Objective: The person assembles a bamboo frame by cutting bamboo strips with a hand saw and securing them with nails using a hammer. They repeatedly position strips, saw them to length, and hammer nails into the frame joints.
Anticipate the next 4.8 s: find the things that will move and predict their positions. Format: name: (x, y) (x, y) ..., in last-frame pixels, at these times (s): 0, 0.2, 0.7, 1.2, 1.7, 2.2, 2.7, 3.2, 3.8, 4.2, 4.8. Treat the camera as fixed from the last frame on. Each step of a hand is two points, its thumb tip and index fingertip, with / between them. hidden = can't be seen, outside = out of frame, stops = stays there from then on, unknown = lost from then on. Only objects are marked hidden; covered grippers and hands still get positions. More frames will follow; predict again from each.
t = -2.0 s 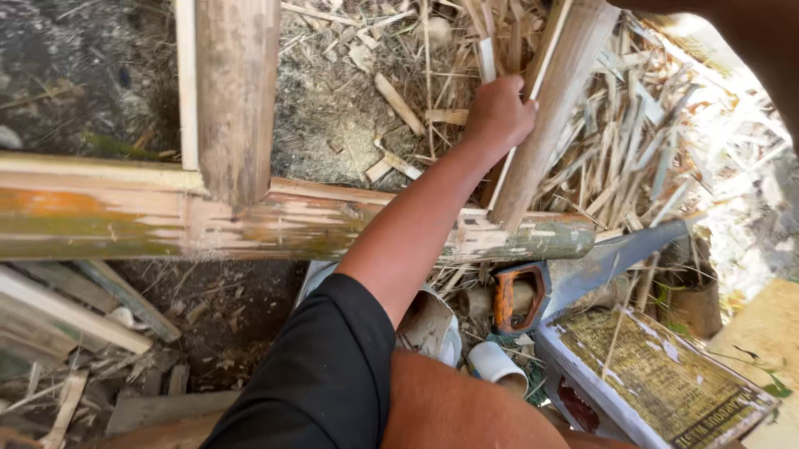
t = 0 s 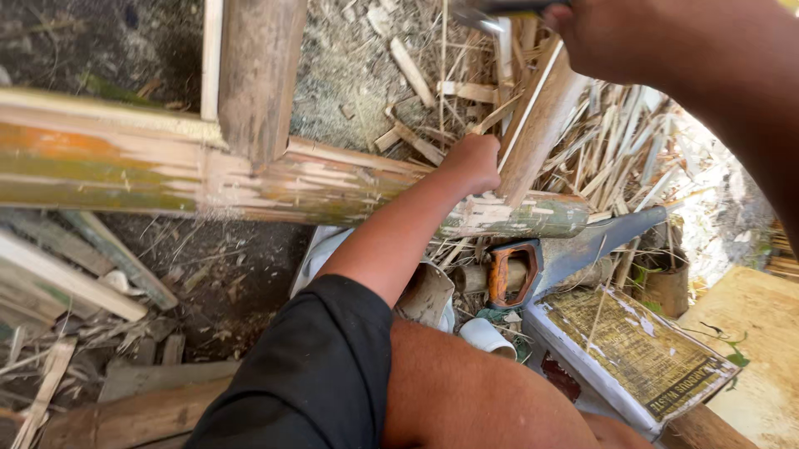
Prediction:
claw hammer with yellow and black handle: (518, 6) (531, 18) (563, 48) (557, 45) (543, 17) (579, 44) (499, 126) (498, 133) (503, 129) (516, 130) (542, 156)
left hand: (488, 176)/(490, 164) (493, 176)/(495, 164) (495, 181)/(495, 163) (498, 184)/(499, 169) (496, 179)/(493, 162) (492, 178)/(489, 133) (488, 229)/(501, 194) stops
right hand: (555, 10)/(578, 16) (568, 1)/outside (561, 46)/(602, 50) (581, 53)/(617, 57) (566, 48)/(604, 48) (592, 55)/(633, 67) (517, 144)/(545, 135) (516, 155)/(538, 151) (526, 144)/(553, 143) (536, 148)/(559, 145) (553, 169)/(570, 169)

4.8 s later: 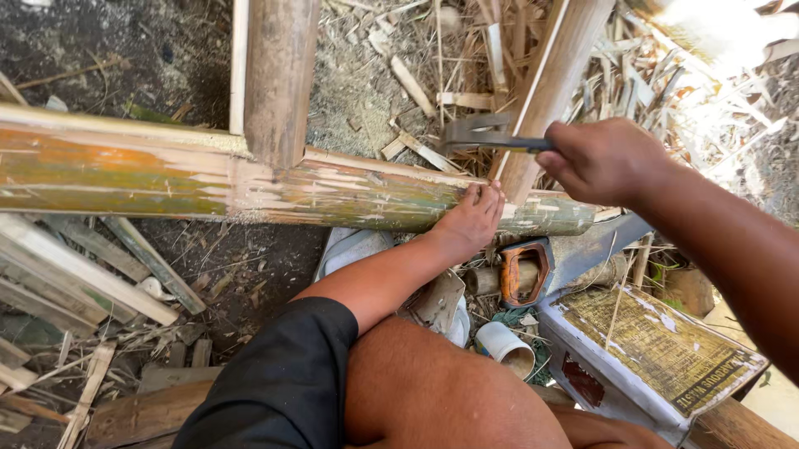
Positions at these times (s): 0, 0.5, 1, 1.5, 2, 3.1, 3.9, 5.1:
claw hammer with yellow and black handle: (527, 143) (514, 140) (483, 80) (480, 148) (468, 68) stops
left hand: (487, 225)/(501, 191) (482, 228)/(498, 193) (488, 210)/(493, 181) (574, 202)/(580, 185) outside (763, 340)/(746, 297) (615, 340)/(596, 280) outside/(0, 262)
right hand: (539, 155)/(556, 154) (520, 150)/(549, 153) (502, 112)/(520, 114) (617, 237)/(577, 181) unknown

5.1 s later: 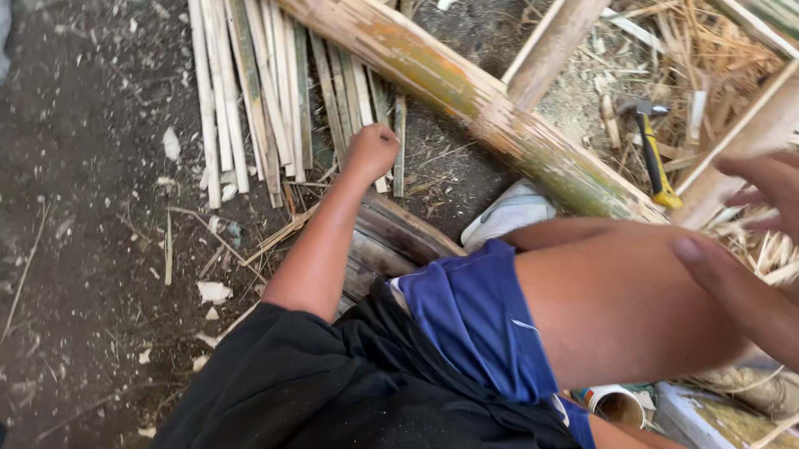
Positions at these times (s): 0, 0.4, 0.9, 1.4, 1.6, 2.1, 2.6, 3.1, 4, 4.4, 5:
long bamboo strip with green skin: hidden hidden hidden hidden hidden (275, 114) (290, 120) (282, 121) (250, 86) (202, 54) outside
tan bamboo strip with brown patches: hidden (296, 69) (296, 87) (250, 110) (289, 110) (289, 110) hidden hidden hidden hidden hidden
left hand: (399, 141)/(397, 141) (339, 154)/(313, 144) (307, 171)/(312, 169) (243, 173)/(247, 168) (270, 180)/(269, 175) (292, 185)/(282, 196) (320, 199)/(305, 197) (289, 183)/(300, 187) (258, 200)/(256, 201) (241, 187)/(255, 192) (707, 141)/(731, 109)
right hand: (657, 226)/(706, 143) (498, 221)/(514, 176) (496, 210)/(517, 167) (467, 201)/(480, 163) (423, 206)/(433, 163) (393, 228)/(402, 193) (392, 215)/(403, 187) (390, 211)/(406, 183) (402, 196)/(424, 175) (417, 159)/(426, 118) (770, 116)/(786, 94)

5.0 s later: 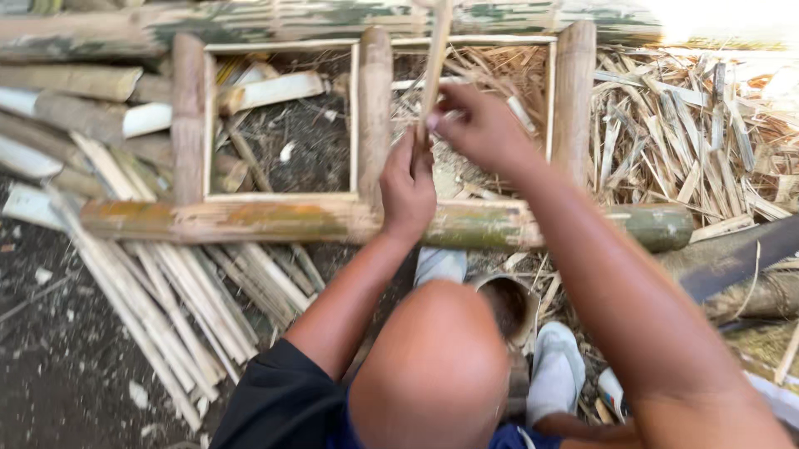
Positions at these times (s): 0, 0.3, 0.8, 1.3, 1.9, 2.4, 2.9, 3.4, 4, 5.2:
hand saw with orange and black handle: (737, 262) (737, 262) (737, 262) (737, 262) (737, 262) (737, 262) (737, 262) (737, 262) (737, 262) (664, 232)
long bamboo strip with green skin: (438, 44) (449, 69) (411, 93) (402, 62) (390, 47) (391, 53) (484, 76) (623, 150) (626, 173) (599, 206)
left hand: (420, 154)/(415, 124) (422, 141)/(421, 130) (428, 79)/(424, 63) (429, 61)/(425, 54) (427, 44)/(418, 42) (420, 50)/(415, 54) (509, 84)/(507, 83) (588, 172)/(579, 169) (589, 186)/(582, 185) (577, 206)/(562, 209)
right hand: (434, 117)/(441, 90) (431, 127)/(428, 124) (409, 145)/(407, 135) (410, 144)/(413, 137) (411, 143)/(410, 141) (414, 147)/(413, 146) (507, 148)/(505, 138) (566, 208)/(569, 201) (559, 221)/(566, 202) (653, 342)/(655, 349)

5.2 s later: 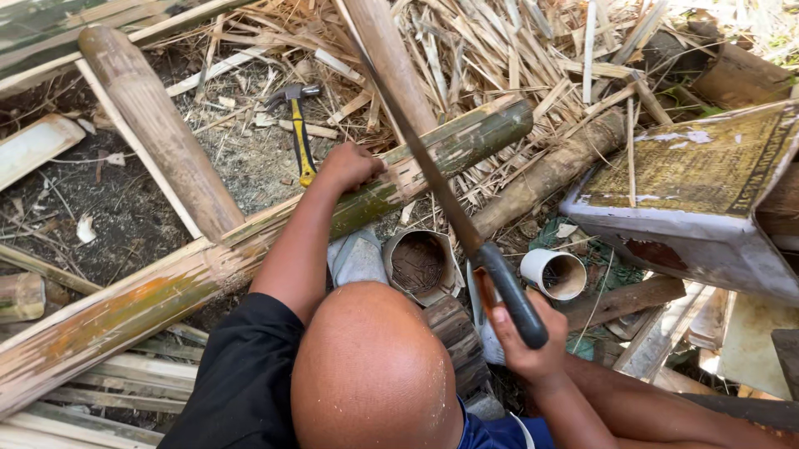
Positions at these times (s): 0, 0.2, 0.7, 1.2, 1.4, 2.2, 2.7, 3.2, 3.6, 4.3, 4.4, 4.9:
hand saw with orange and black handle: (447, 200) (435, 206) (407, 172) (439, 209) (426, 233) (419, 216) (419, 219) (410, 182) (435, 241) (407, 170) (408, 171) (432, 204)
long bamboo strip with green skin: (406, 153) (409, 151) (410, 147) (415, 152) (420, 167) (409, 168) (412, 175) (419, 170) (414, 172) (423, 167) (425, 162) (408, 174)
left hand: (384, 166)/(375, 173) (386, 166)/(377, 166) (385, 164)/(375, 169) (390, 177)/(375, 165) (389, 194)/(377, 181) (386, 188)/(376, 181) (387, 183)/(375, 189) (388, 181)/(376, 185) (387, 195)/(376, 186) stops
right hand: (500, 311)/(507, 312) (483, 308)/(491, 310) (450, 261)/(459, 268) (483, 321)/(492, 328) (462, 325)/(473, 332) (469, 306)/(472, 315) (463, 307)/(467, 313) (451, 258)/(451, 273) (491, 329)/(487, 342) (441, 228)/(441, 241) (450, 248)/(450, 258) (477, 300)/(478, 306)

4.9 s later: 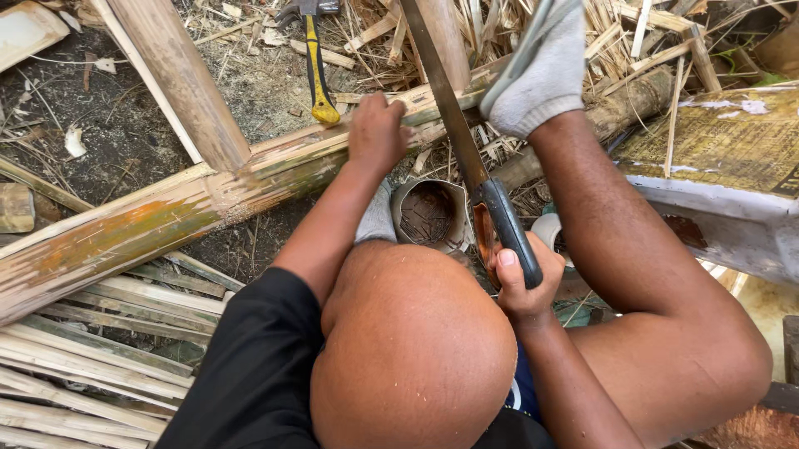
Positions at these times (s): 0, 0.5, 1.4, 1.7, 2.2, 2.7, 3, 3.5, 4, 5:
hand saw with orange and black handle: (463, 143) (463, 138) (470, 175) (453, 124) (458, 151) (465, 159) (473, 176) (474, 111) (478, 148) (452, 156)
long bamboo strip with green skin: (434, 111) (462, 109) (457, 104) (461, 110) (457, 109) (461, 104) (468, 108) (448, 117) (447, 112) (583, 79)
left hand: (412, 129)/(402, 114) (426, 130)/(415, 123) (424, 117)/(411, 117) (423, 115)/(413, 114) (421, 115)/(410, 116) (420, 111)/(408, 113) (422, 111)/(413, 113) (418, 126)/(413, 120) (322, 150)/(324, 140) (410, 118)/(408, 114)
right hand: (504, 250)/(498, 257) (504, 237)/(501, 240) (536, 294)/(528, 295) (501, 207)/(492, 220) (510, 239)/(505, 248) (519, 244)/(509, 251) (526, 266)/(522, 265) (524, 222)/(507, 221) (621, 26)/(561, 19) outside

